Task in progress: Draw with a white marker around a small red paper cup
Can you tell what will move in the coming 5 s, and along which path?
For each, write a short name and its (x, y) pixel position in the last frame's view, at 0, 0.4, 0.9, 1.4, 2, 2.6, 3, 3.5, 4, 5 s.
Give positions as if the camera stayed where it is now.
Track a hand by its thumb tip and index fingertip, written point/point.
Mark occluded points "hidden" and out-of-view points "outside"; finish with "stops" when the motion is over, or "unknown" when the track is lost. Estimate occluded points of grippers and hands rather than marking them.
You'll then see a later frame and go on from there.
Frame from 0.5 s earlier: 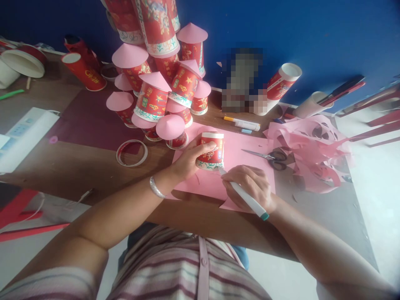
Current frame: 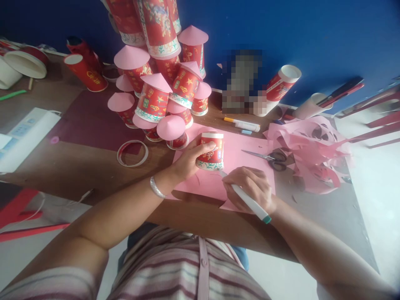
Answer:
white marker with green end: (247, 198) (245, 198) (240, 188) (237, 185) (245, 193) stops
left hand: (216, 143)/(219, 139) (216, 142)/(218, 141) (211, 144)/(208, 146) (213, 138)/(219, 142) (216, 140)/(216, 143) (221, 144)/(217, 148) (221, 145)/(217, 149) (222, 145)/(217, 155) (222, 145)/(217, 155) (222, 144)/(220, 148)
right hand: (227, 179)/(224, 184) (229, 182)/(222, 183) (232, 178)/(220, 176) (226, 178)/(218, 174) (229, 180)/(221, 174) (227, 177)/(225, 180) (226, 178)/(224, 180) (226, 177)/(224, 178) (228, 175)/(225, 178) (228, 175)/(227, 177)

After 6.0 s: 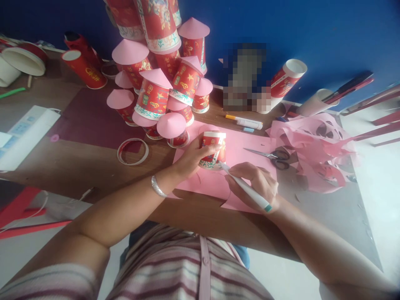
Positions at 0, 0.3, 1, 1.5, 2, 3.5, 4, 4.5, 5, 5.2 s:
white marker with green end: (246, 187) (246, 188) (247, 188) (247, 188) (247, 190) (244, 194) (246, 194) (248, 198) stops
right hand: (229, 173)/(228, 173) (228, 174)/(228, 176) (230, 172)/(230, 176) (231, 172)/(230, 175) (229, 174)/(230, 178) (226, 178)/(225, 183) (229, 176)/(227, 182) (230, 180)/(229, 186) stops

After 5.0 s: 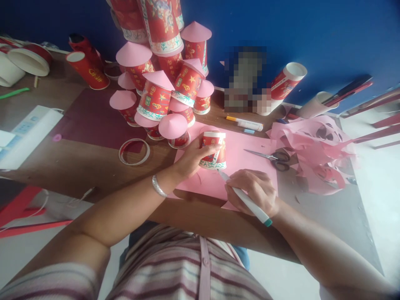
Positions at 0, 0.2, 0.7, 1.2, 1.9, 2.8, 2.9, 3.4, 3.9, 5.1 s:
white marker with green end: (246, 199) (246, 199) (243, 199) (241, 202) (246, 193) (246, 191) (246, 191) (245, 193) (244, 192) (245, 196)
left hand: (223, 144)/(221, 140) (223, 144)/(220, 139) (218, 139)/(220, 132) (227, 145)/(220, 143) stops
right hand: (228, 182)/(227, 187) (229, 182)/(227, 186) (226, 185)/(224, 189) (225, 188)/(223, 195) (229, 177)/(228, 181) (229, 176)/(227, 180) (230, 175)/(227, 179) (228, 177)/(226, 181) (228, 176)/(226, 181) (227, 179)/(226, 184)

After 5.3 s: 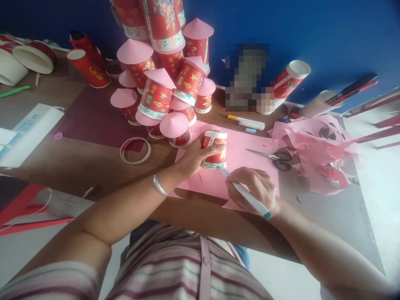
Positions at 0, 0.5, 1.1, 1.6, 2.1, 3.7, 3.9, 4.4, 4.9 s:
white marker with green end: (246, 194) (247, 200) (245, 201) (242, 200) (242, 202) (248, 169) (250, 160) (243, 166) (243, 167)
left hand: (227, 144)/(220, 141) (226, 143)/(221, 139) (225, 143)/(219, 137) (220, 139)/(222, 135) (226, 142)/(221, 139) (211, 137)/(214, 136) (211, 135)/(214, 136) (210, 134)/(213, 134) (215, 136)/(218, 135)
right hand: (229, 177)/(229, 183) (229, 182)/(228, 188) (227, 186)/(225, 192) (226, 186)/(223, 191) (225, 187)/(223, 194) (238, 167)/(233, 163) (234, 162)/(236, 154) (232, 163)/(229, 162) (235, 165)/(231, 163)

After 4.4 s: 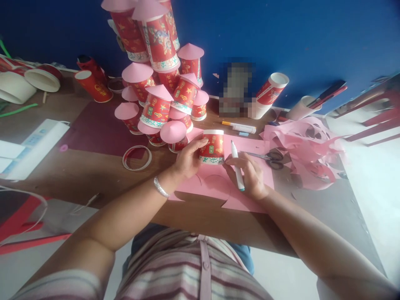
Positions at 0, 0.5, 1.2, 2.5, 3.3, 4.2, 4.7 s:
white marker with green end: (238, 166) (238, 167) (239, 162) (239, 167) (245, 184) (244, 187) (245, 189)
left hand: (206, 138)/(209, 139) (211, 141)/(213, 140) (207, 140)/(211, 140) (211, 142)/(216, 141) (212, 148)/(212, 144) (215, 141)/(219, 141) (215, 140)/(218, 141)
right hand: (228, 164)/(225, 163) (231, 165)/(227, 163) (228, 160)/(227, 161) (228, 162)/(225, 163) (231, 183)/(224, 162) (227, 175)/(224, 173) (226, 178)/(225, 177)

